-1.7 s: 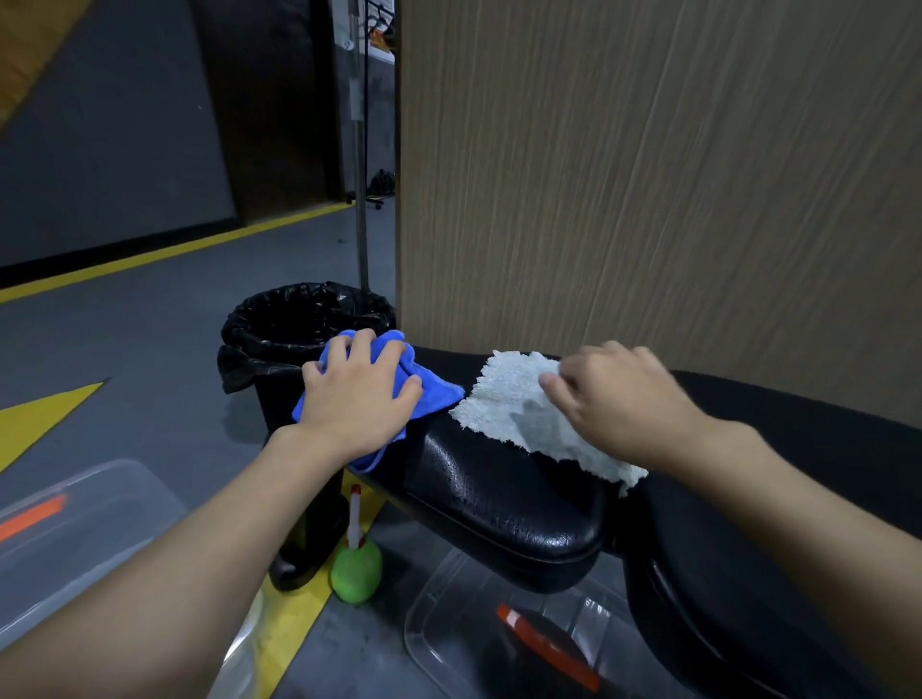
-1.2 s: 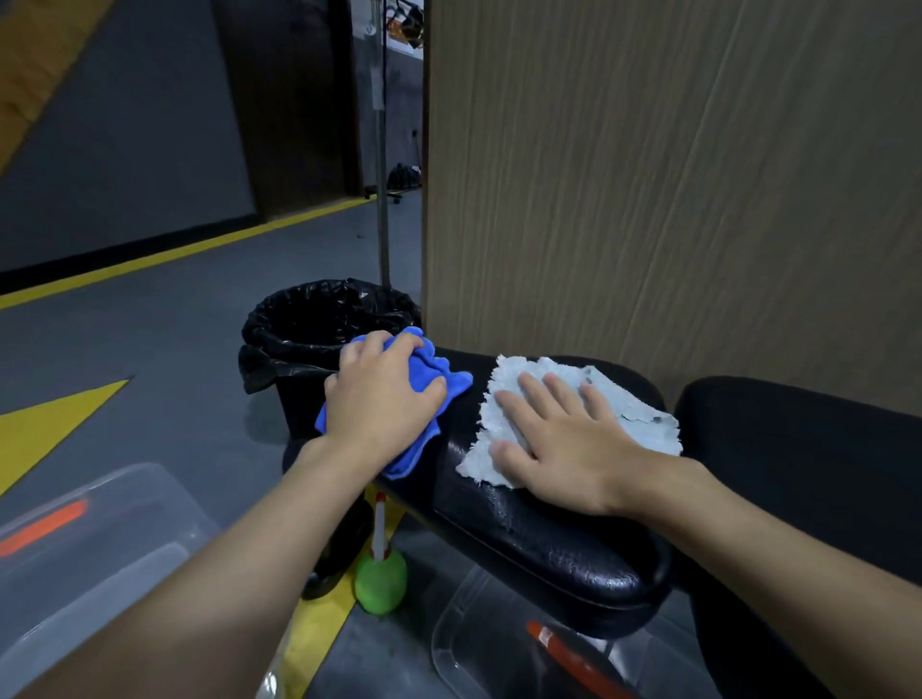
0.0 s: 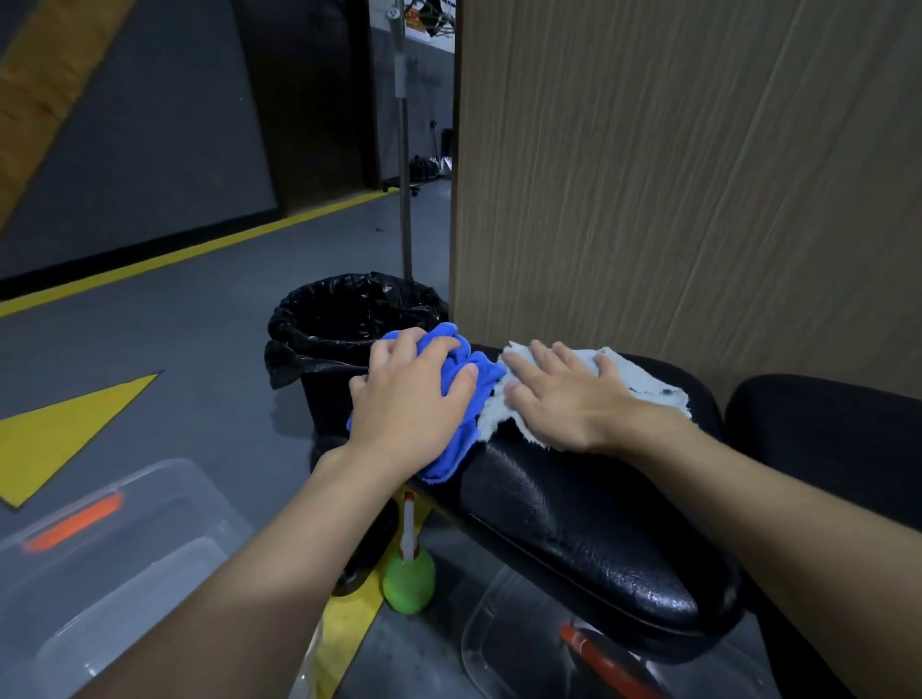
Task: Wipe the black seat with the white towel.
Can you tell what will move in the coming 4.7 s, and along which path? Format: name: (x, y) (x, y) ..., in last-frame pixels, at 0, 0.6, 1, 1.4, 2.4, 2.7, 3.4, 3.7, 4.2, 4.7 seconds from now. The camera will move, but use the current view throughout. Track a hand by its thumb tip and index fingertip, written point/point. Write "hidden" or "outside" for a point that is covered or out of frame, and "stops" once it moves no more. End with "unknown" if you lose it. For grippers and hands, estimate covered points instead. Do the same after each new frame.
white towel: (576, 392) (613, 479) (616, 386) (630, 463) (677, 464) (650, 406) (598, 393) (656, 402) (609, 434) (597, 472)
left hand: (469, 362)/(459, 344) (478, 368)/(466, 344) (476, 368)/(466, 349) (476, 370)/(463, 349) (474, 377)/(452, 339) (473, 375)/(451, 340) (459, 358)/(440, 333) (461, 362)/(439, 335) (463, 361)/(444, 333) (468, 368)/(453, 339)
right hand: (509, 383)/(507, 349) (519, 499)/(514, 414) (553, 370)/(554, 345) (542, 469)/(546, 400) (607, 468)/(598, 401) (598, 385)/(596, 353) (536, 388)/(527, 352) (611, 389)/(612, 358) (542, 435)/(534, 381) (495, 481)/(518, 404)

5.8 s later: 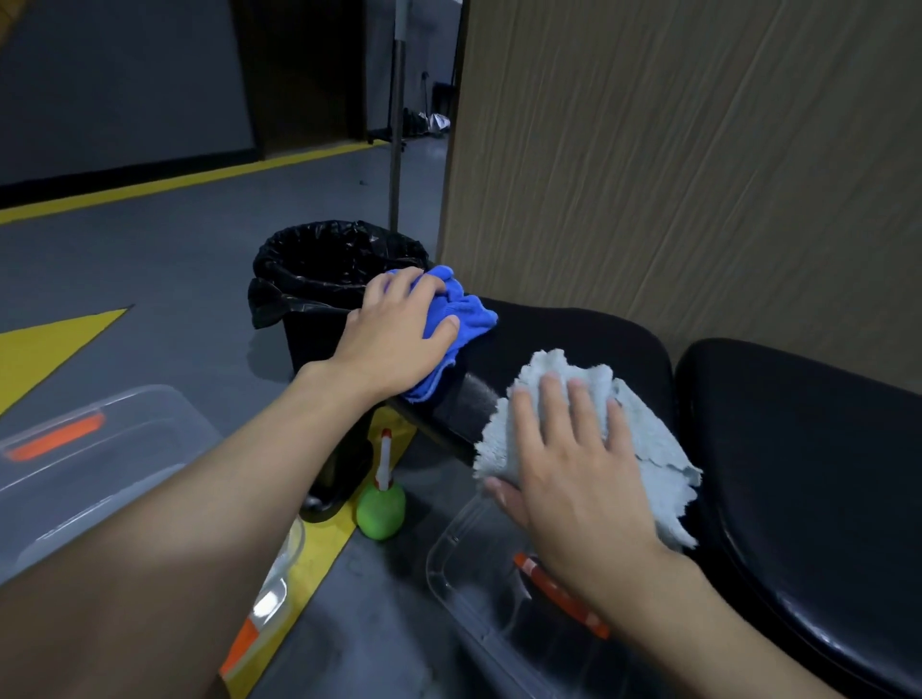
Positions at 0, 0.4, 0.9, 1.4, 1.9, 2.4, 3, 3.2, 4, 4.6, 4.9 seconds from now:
white towel: (583, 440) (603, 441) (621, 427) (627, 373) (605, 334) (550, 319) (676, 347) (864, 308) (825, 499) (758, 377) (780, 435)
left hand: (452, 315)/(444, 289) (455, 316)/(445, 289) (460, 319)/(448, 291) (476, 324)/(457, 292) (484, 335)/(456, 304) (480, 331)/(457, 302) (570, 332)/(550, 313) (647, 364)/(646, 357) (655, 379)/(652, 376) stops
right hand: (490, 491)/(534, 407) (517, 475)/(566, 420) (570, 402)/(616, 374) (581, 352)/(606, 338) (569, 311)/(573, 304) (487, 297)/(479, 287) (680, 294)/(656, 335) outside/(859, 284) (750, 489)/(720, 421) (697, 353)/(683, 337) (709, 414)/(693, 375)

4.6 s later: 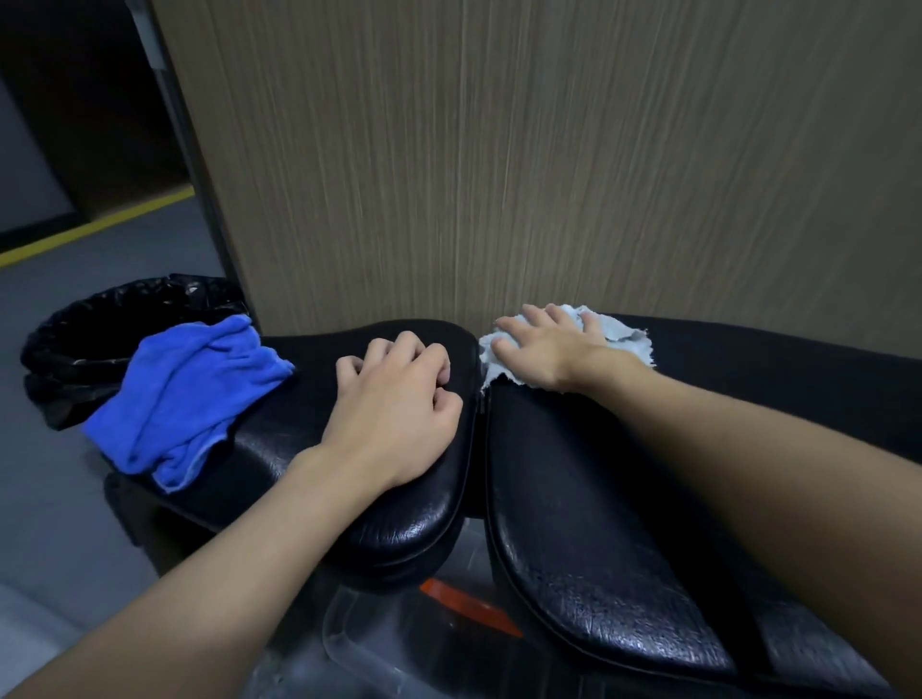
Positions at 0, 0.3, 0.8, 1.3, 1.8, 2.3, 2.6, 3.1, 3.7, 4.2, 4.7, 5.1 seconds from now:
white towel: (565, 346) (569, 406) (619, 503) (598, 343) (628, 442) (673, 474) (655, 358) (694, 398) (811, 517) (718, 349) (834, 471) outside
left hand: (441, 386)/(442, 382) (441, 387)/(441, 383) (477, 383)/(496, 385) (528, 422)/(512, 389) (496, 400)/(502, 389) (533, 422)/(525, 400) (541, 425)/(528, 397) (596, 446)/(572, 393) (627, 434)/(625, 404) (715, 443)/(644, 406) (681, 440)/(670, 406) (738, 442)/(725, 412)
right hand: (501, 338)/(498, 323) (496, 406)/(490, 365) (532, 502)/(513, 427) (548, 330)/(542, 307) (566, 438)/(550, 384) (599, 468)/(574, 407) (605, 349)/(593, 320) (638, 399)/(616, 359) (733, 515)/(677, 436) (680, 339)/(656, 315) (787, 477)/(729, 415) (860, 540)/(776, 458)

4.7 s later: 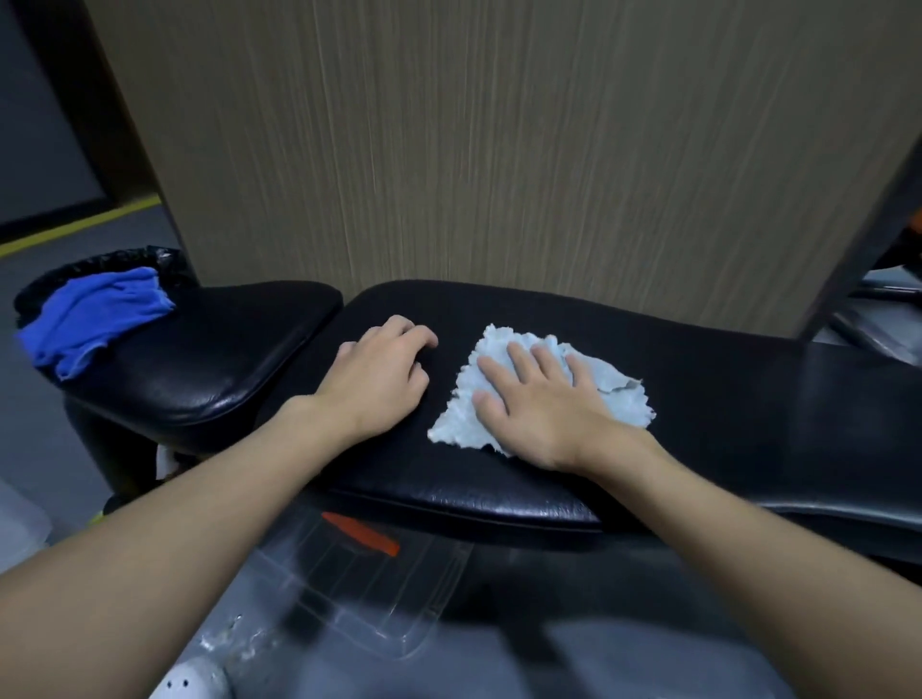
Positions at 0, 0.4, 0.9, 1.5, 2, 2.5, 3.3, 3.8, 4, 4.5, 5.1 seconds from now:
white towel: (536, 392) (555, 431) (568, 320) (586, 413) (620, 391) (627, 336) (669, 427) (663, 344) (678, 379) (726, 446) (718, 363)
left hand: (422, 363)/(434, 342) (453, 363)/(465, 346) (474, 369)/(472, 364) (474, 375)/(470, 367) (522, 381)/(517, 363) (525, 382)/(519, 366) (562, 381)/(559, 358) (567, 383)/(562, 361) (569, 383)/(564, 362) (617, 386)/(612, 357) (619, 390)/(613, 361)
right hand: (482, 388)/(481, 352) (492, 423)/(483, 377) (529, 311)/(528, 292) (531, 412)/(520, 369) (565, 385)/(554, 350) (586, 325)/(581, 305) (608, 411)/(591, 369) (621, 331)/(614, 310) (627, 367)/(616, 340) (659, 425)/(637, 379) (672, 345)/(663, 322)

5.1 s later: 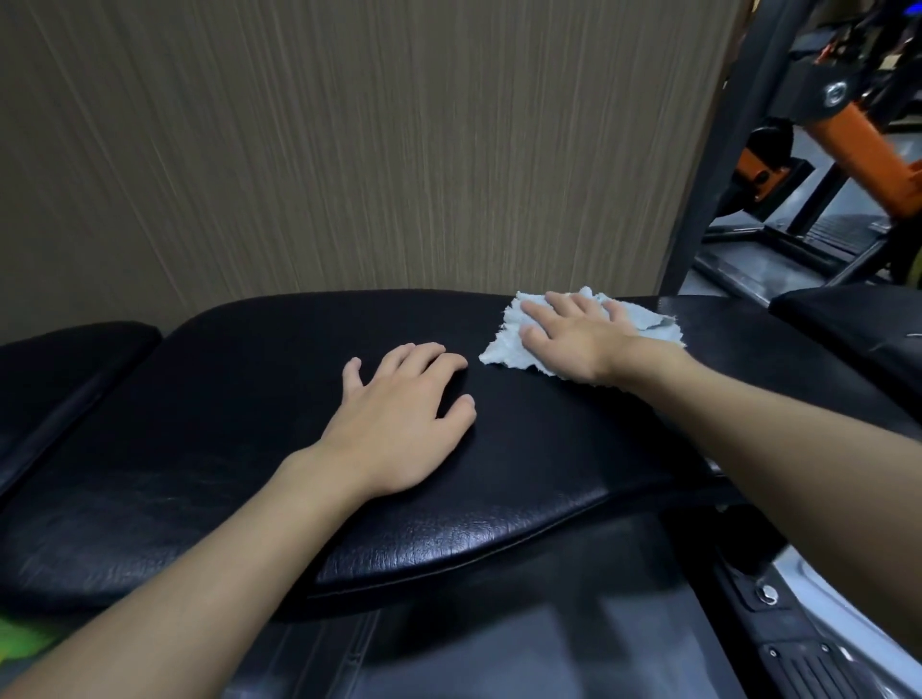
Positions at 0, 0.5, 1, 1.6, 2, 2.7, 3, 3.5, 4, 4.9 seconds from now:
white towel: (579, 334) (637, 440) (620, 325) (702, 423) (672, 339) (767, 416) (732, 352) (742, 344) (809, 392) (687, 322)
left hand: (469, 389)/(467, 355) (507, 381)/(514, 347) (526, 377)/(525, 348) (544, 366)/(543, 335) (575, 368)/(564, 340) (603, 362)/(594, 333) (640, 369)/(629, 337) (641, 369)/(629, 338) (642, 370)/(629, 337) (431, 355)/(442, 323)
right hand: (530, 324)/(523, 301) (574, 438)/(541, 382) (572, 310)/(562, 290) (636, 410)/(606, 364) (617, 325)/(603, 301) (701, 399)/(666, 356) (679, 337)/(657, 308) (694, 329)/(677, 305) (754, 369)/(724, 333) (632, 303)/(632, 288)

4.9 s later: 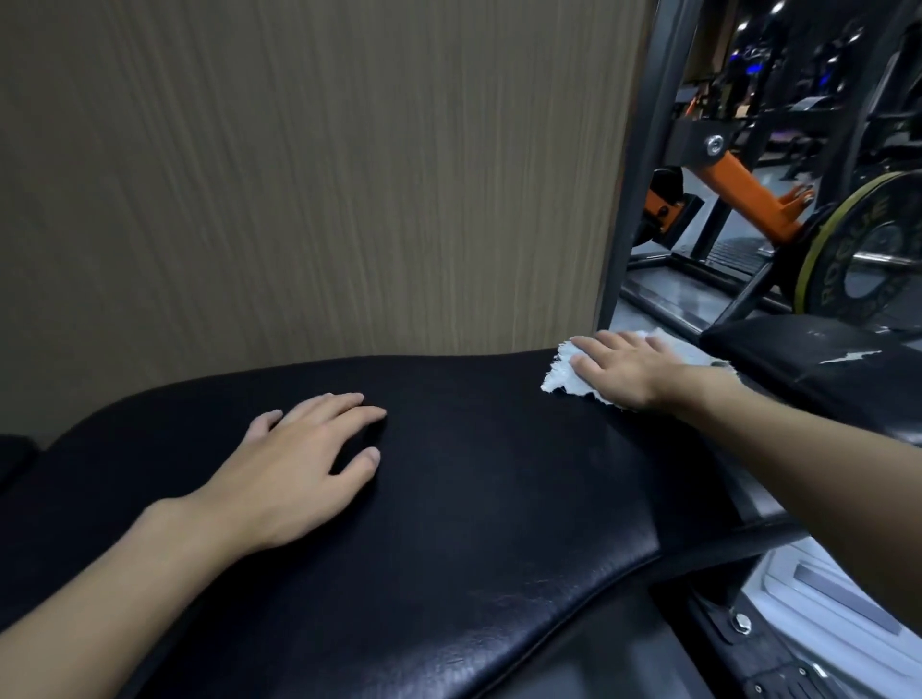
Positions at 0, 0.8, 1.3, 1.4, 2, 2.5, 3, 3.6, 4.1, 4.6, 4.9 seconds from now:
white towel: (631, 368) (345, 385) (174, 420) (156, 427) (260, 442) (461, 413) (660, 386) (719, 425) (542, 446) (237, 500) (76, 556)
left hand: (376, 443)/(386, 400) outside/(45, 478) outside outside (76, 578)/(100, 510) (355, 514)/(350, 470) (497, 497)/(477, 450) (451, 537)/(447, 470) (160, 681)/(226, 560) outside outside
right hand: (578, 353)/(575, 336) (282, 379)/(295, 355) (81, 430)/(97, 400) (46, 448)/(65, 420) (182, 461)/(180, 423) (400, 419)/(391, 384) (606, 377)/(595, 349) (656, 411)/(656, 379) (465, 448)/(477, 402) (127, 533)/(176, 461) outside

